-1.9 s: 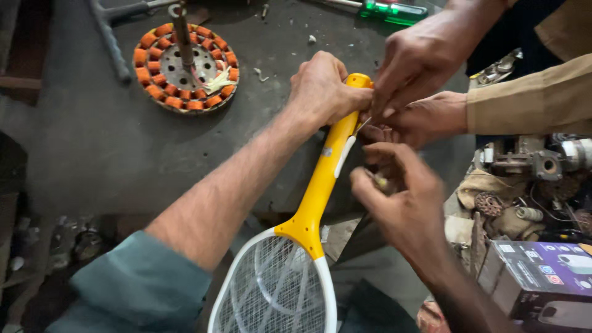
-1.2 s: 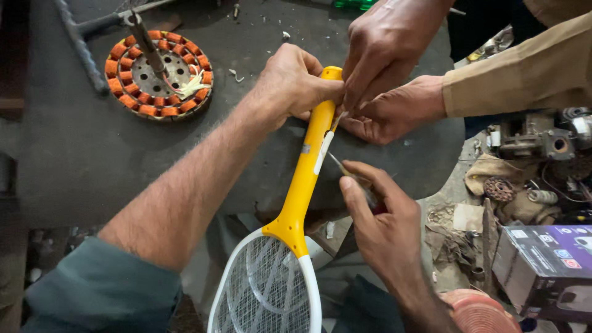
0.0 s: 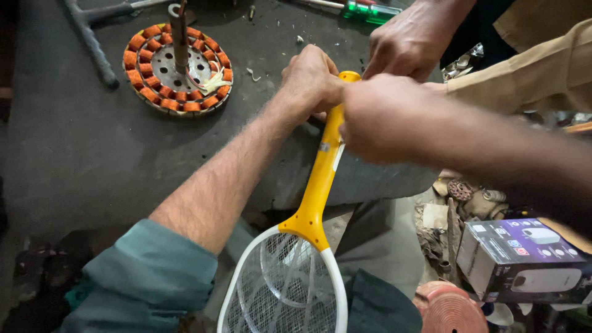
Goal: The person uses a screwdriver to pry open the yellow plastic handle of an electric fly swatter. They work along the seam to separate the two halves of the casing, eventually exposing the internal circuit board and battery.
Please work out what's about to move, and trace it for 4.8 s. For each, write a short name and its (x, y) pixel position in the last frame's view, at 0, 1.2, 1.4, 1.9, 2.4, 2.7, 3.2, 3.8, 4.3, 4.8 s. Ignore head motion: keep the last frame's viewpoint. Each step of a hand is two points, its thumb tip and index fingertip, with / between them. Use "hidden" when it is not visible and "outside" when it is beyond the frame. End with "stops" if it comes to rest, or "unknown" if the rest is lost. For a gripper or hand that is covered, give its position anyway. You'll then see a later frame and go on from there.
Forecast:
yellow and white electric fly swatter: (307, 222) (309, 218) (313, 224) (314, 222) (313, 214) (317, 213) (318, 213) (318, 212) stops
clear tester screwdriver with red cap: hidden hidden hidden hidden (372, 167) (385, 158) (378, 158) (393, 162) (379, 192) (424, 217)
white plastic switch cover: (339, 155) (339, 155) (343, 156) (343, 162) (340, 143) (346, 139) (348, 138) (342, 148) (398, 251) hidden
left hand: (357, 91)/(332, 80) (360, 88)/(345, 83) (357, 88)/(346, 85) (357, 87)/(346, 87) (370, 94)/(352, 94) (373, 90)/(352, 89) (371, 91)/(354, 89) (375, 90)/(356, 87) (379, 79)/(367, 80) (372, 90)/(362, 79)
right hand: (348, 135)/(360, 133) (354, 128)/(367, 129) (355, 119)/(367, 119) (380, 129)/(391, 132) (348, 170)/(368, 145) (355, 156)/(360, 140) (356, 156)/(354, 149) (383, 159)/(382, 140) (383, 193)/(371, 180) (428, 205)/(414, 198)

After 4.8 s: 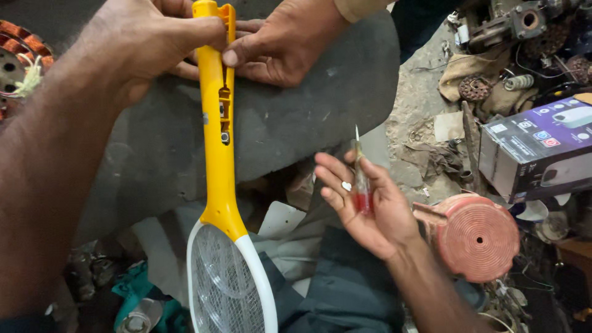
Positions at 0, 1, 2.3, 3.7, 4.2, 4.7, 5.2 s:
yellow and white electric fly swatter: (222, 208) (194, 213) (172, 225) (75, 284) (8, 296) (36, 286) (45, 291)
clear tester screwdriver with red cap: (361, 176) outside (207, 12) (269, 97) (205, 138) (191, 72) (197, 63)
left hand: (222, 36)/(215, 25) (198, 43)/(192, 44) (189, 66)/(184, 62) (143, 146)/(163, 114) (76, 166)/(136, 101) (108, 132)/(153, 81) (115, 124)/(152, 89)
right hand: (365, 159)/(343, 156) (252, 39)/(235, 13) (189, 39)/(179, 33) (212, 101)/(177, 63) (140, 131)/(87, 64) (134, 81)/(114, 38) (143, 75)/(116, 39)

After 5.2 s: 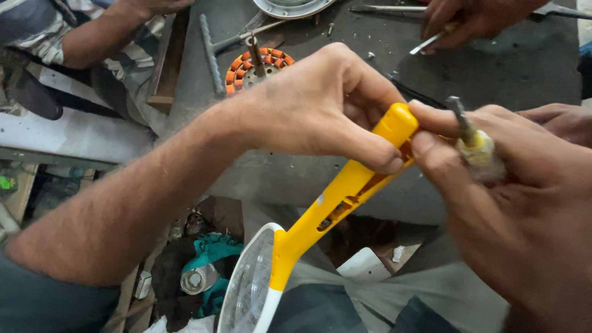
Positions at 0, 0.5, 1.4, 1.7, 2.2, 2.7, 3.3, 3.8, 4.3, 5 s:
yellow and white electric fly swatter: (291, 245) (283, 248) (271, 239) (285, 238) (310, 219) (315, 225) (321, 185) (331, 178) (331, 176) (327, 184)
clear tester screwdriver with red cap: (474, 143) (499, 162) (450, 137) (462, 143) (478, 127) (458, 104) (460, 134) (411, 137) (420, 138) (392, 117)
left hand: (392, 163)/(411, 143) (391, 171)/(394, 152) (364, 158)/(396, 129) (379, 162)/(381, 135) (434, 154)/(416, 101) (352, 187)/(341, 152) (367, 146)/(347, 132) (379, 136)/(358, 125) (380, 135)/(366, 109) (378, 137)/(356, 105)
right hand: (423, 137)/(416, 108) (435, 152)/(424, 124) (395, 116)/(398, 90) (414, 126)/(408, 102) (441, 126)/(434, 112) (425, 109)/(415, 96) (429, 139)/(446, 104) (394, 141)/(394, 118) (409, 141)/(404, 128) (380, 129)/(383, 109)

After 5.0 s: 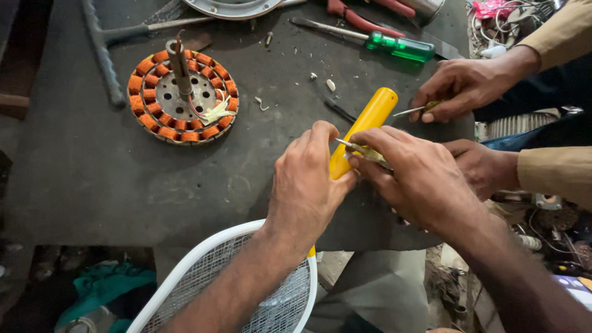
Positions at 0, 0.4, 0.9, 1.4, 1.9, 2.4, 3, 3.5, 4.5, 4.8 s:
yellow and white electric fly swatter: (301, 222) (302, 220) (301, 221) (301, 224) (301, 221) (299, 214) (308, 212) (318, 203) (309, 210) (308, 209)
clear tester screwdriver with red cap: (368, 154) (366, 156) (363, 153) (385, 154) (363, 168) (382, 181) (422, 153) (405, 163) (391, 159) (386, 157)
left hand: (353, 172)/(334, 137) (351, 171)/(334, 139) (349, 171)/(333, 138) (353, 171)/(333, 141) (354, 176)/(334, 133) (354, 172)/(334, 137) (363, 167)/(340, 147) (366, 166)/(348, 144) (360, 170)/(347, 144) (359, 170)/(346, 144)
right hand: (358, 165)/(357, 143) (357, 168)/(358, 146) (360, 167)/(354, 144) (357, 160)/(363, 140) (366, 177)/(357, 153) (376, 189)/(367, 161) (409, 166)/(418, 142) (406, 182)/(409, 160) (393, 176)/(394, 157) (389, 176)/(388, 153)

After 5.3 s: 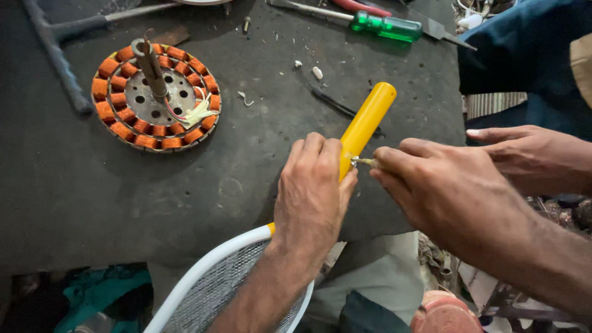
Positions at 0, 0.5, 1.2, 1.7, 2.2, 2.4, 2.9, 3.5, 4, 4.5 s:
right hand: (382, 183)/(386, 163) (401, 195)/(380, 161) (376, 183)/(393, 173) (375, 181)/(386, 168) (377, 182)/(392, 171) (382, 183)/(389, 172) (380, 184)/(387, 168) (378, 178)/(391, 167) (375, 180)/(387, 166) (380, 189)/(379, 170)

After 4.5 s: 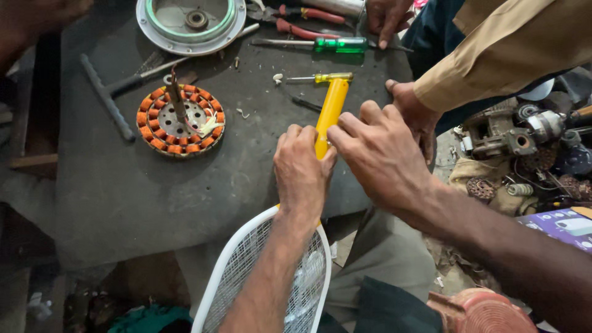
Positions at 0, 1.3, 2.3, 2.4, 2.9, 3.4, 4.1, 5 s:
yellow and white electric fly swatter: (303, 203) (302, 202) (302, 204) (303, 206) (303, 205) (304, 200) (305, 198) (328, 153)
clear tester screwdriver with red cap: hidden (334, 140) (331, 140) (335, 141) (333, 142) (331, 139) (371, 137) (356, 111)
left hand: (333, 150)/(318, 140) (335, 147)/(317, 139) (334, 151)/(317, 138) (337, 150)/(319, 138) (336, 151)/(319, 140) (334, 149)/(320, 131) (335, 145)/(323, 126) (314, 73)/(324, 80)
right hand: (353, 154)/(348, 140) (351, 149)/(352, 135) (351, 149)/(346, 133) (350, 149)/(348, 130) (362, 152)/(355, 138) (351, 152)/(347, 137) (351, 135)/(348, 115) (347, 111)/(341, 104)

